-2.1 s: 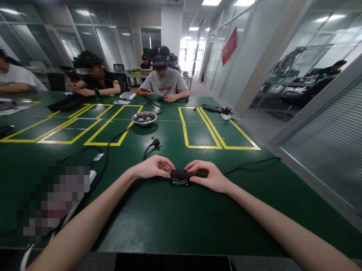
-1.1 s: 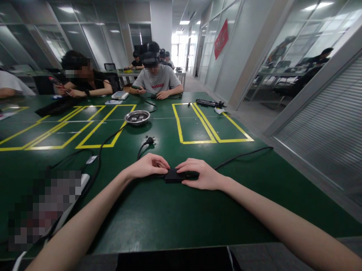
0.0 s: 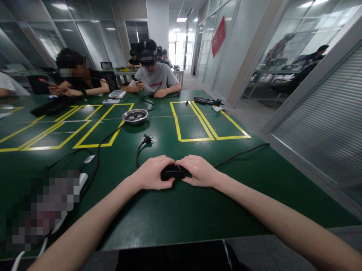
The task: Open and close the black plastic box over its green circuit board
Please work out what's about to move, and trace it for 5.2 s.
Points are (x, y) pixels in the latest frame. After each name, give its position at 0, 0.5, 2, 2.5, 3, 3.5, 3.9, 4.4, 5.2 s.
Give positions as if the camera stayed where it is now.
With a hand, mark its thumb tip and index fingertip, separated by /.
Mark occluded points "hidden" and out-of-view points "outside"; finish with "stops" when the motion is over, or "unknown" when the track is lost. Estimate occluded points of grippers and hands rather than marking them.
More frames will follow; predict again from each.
black plastic box lid: (173, 169) (174, 170) (176, 167) (174, 161) (175, 163) (198, 136) (229, 126) (228, 130) (230, 130)
black plastic box base: (173, 175) (174, 175) (176, 172) (174, 167) (176, 168) (197, 140) (228, 129) (228, 134) (227, 137)
left hand: (172, 180)/(175, 168) (176, 178)/(171, 175) (175, 174)/(174, 167) (177, 171)/(178, 155) (176, 169)/(175, 165) (172, 168)/(178, 153) (175, 171)/(179, 164) stops
right hand: (180, 176)/(174, 168) (176, 179)/(176, 170) (180, 179)/(175, 167) (179, 170)/(181, 164) (179, 174)/(173, 163) (196, 143)/(194, 131) (225, 130)/(230, 122) (224, 134)/(229, 128) (234, 130)/(236, 130)

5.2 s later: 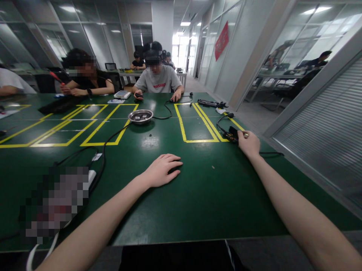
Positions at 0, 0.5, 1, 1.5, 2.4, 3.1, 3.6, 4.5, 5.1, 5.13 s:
black plastic box lid: (234, 132) (235, 132) (218, 140) (187, 153) (179, 155) (181, 158) (178, 154) (179, 153) stops
black plastic box base: (231, 139) (233, 138) (214, 149) (189, 163) (183, 182) (182, 184) (179, 175) stops
green circuit board with black power cord: (230, 136) (235, 136) (218, 146) (195, 159) (196, 160) (177, 170) (178, 164) (176, 162) stops
left hand: (179, 172)/(184, 166) (180, 171)/(184, 166) (180, 171)/(184, 166) (182, 173)/(186, 161) (182, 181)/(179, 163) (180, 180)/(182, 165) (178, 171)/(179, 160) (175, 164)/(177, 155) (167, 154)/(164, 161) (167, 154)/(164, 161)
right hand: (238, 132)/(239, 133) (229, 137)/(239, 130) unknown

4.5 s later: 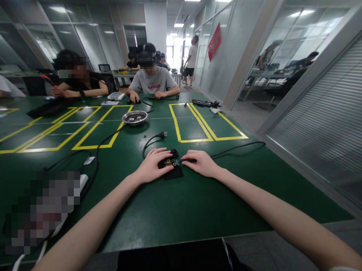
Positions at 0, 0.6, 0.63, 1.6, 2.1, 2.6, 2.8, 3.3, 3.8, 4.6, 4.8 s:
green circuit board with black power cord: (171, 163) (171, 162) (171, 162) (171, 172) (173, 168) stops
left hand: (170, 165)/(172, 156) (162, 156)/(159, 162) (162, 156)/(159, 162) (164, 160)/(152, 172) (164, 159)/(155, 170) (165, 160)/(157, 169) (166, 159)/(158, 169) (166, 160)/(160, 168) (166, 158)/(169, 150) (171, 177)/(169, 158) (171, 177)/(170, 160)
right hand: (182, 162)/(180, 162) (181, 161)/(181, 162) (181, 161)/(181, 162) (185, 162)/(193, 170) (187, 161)/(194, 167) (184, 162)/(183, 167) (185, 163)/(183, 165) (183, 159)/(180, 160) (183, 159)/(179, 154) (184, 162)/(177, 159) (185, 161)/(178, 158)

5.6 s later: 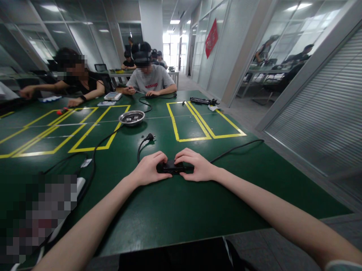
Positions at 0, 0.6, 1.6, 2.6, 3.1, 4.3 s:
left hand: (170, 175)/(164, 167) (170, 175)/(167, 166) (174, 171)/(170, 167) (174, 172)/(173, 165) (174, 172)/(170, 168) (176, 172)/(166, 168)

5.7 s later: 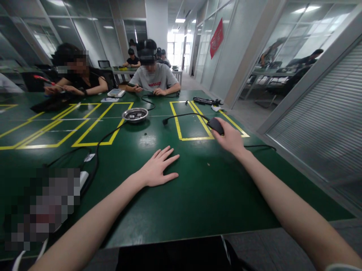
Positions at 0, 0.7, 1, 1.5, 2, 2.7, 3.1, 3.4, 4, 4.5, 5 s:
black plastic box lid: (215, 125) (242, 122) (238, 127) (239, 129) hidden hidden (206, 138) (197, 143) (174, 157) (174, 153) (174, 152)
black plastic box base: (214, 129) (240, 126) (237, 131) (231, 137) (231, 137) (229, 135) (204, 144) (174, 173) (183, 175) (182, 176) (179, 172)
green circuit board with black power cord: hidden hidden hidden (230, 135) (230, 134) (234, 134) (209, 141) (183, 168) (184, 160) (184, 160) (176, 162)
left hand: (177, 176)/(180, 155) (177, 175)/(178, 157) (178, 175)/(178, 157) (178, 175)/(179, 157) (179, 176)/(179, 157) (179, 175)/(179, 157) (179, 176)/(179, 157) (181, 182)/(178, 165) (176, 177)/(177, 160) (175, 171)/(176, 157) (169, 170)/(174, 158)
right hand: (212, 132)/(213, 120) (235, 127)/(244, 120) (231, 130)/(239, 127) (238, 128)/(241, 129) (235, 131)/(239, 131) (229, 134)/(235, 134) (202, 144)/(206, 139) (181, 176)/(176, 168) (189, 162)/(191, 159) (192, 158)/(196, 161) (183, 161)/(189, 164)

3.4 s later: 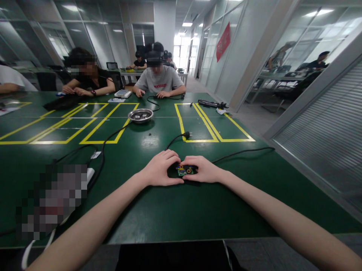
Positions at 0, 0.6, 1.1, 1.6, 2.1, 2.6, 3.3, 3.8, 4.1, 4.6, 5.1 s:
black plastic box lid: (201, 145) (177, 159) (177, 154) (177, 153) (177, 152) (178, 152) (175, 152) stops
black plastic box base: (177, 174) (186, 177) (185, 178) (182, 173) stops
green circuit board with black power cord: (186, 170) (188, 162) (187, 162) (179, 164) (178, 162) (178, 163) (179, 161) (183, 173) (180, 170) stops
left hand: (184, 183)/(181, 166) (178, 178)/(181, 161) (178, 172)/(179, 159) (172, 171)/(177, 159) (172, 171)/(178, 156) (174, 170)/(181, 155) (166, 150)/(160, 163) (171, 159)/(159, 173) (168, 159)/(158, 171) (167, 160)/(158, 172) (168, 158)/(161, 168)
right hand: (183, 178)/(178, 170) (192, 164)/(195, 161) (196, 160)/(199, 163) (186, 163)/(192, 166) (185, 162)/(191, 165) (185, 160)/(192, 164) (191, 154)/(195, 163) (195, 160)/(206, 169) (192, 161)/(203, 170) (192, 164)/(202, 172) (188, 166)/(191, 172)

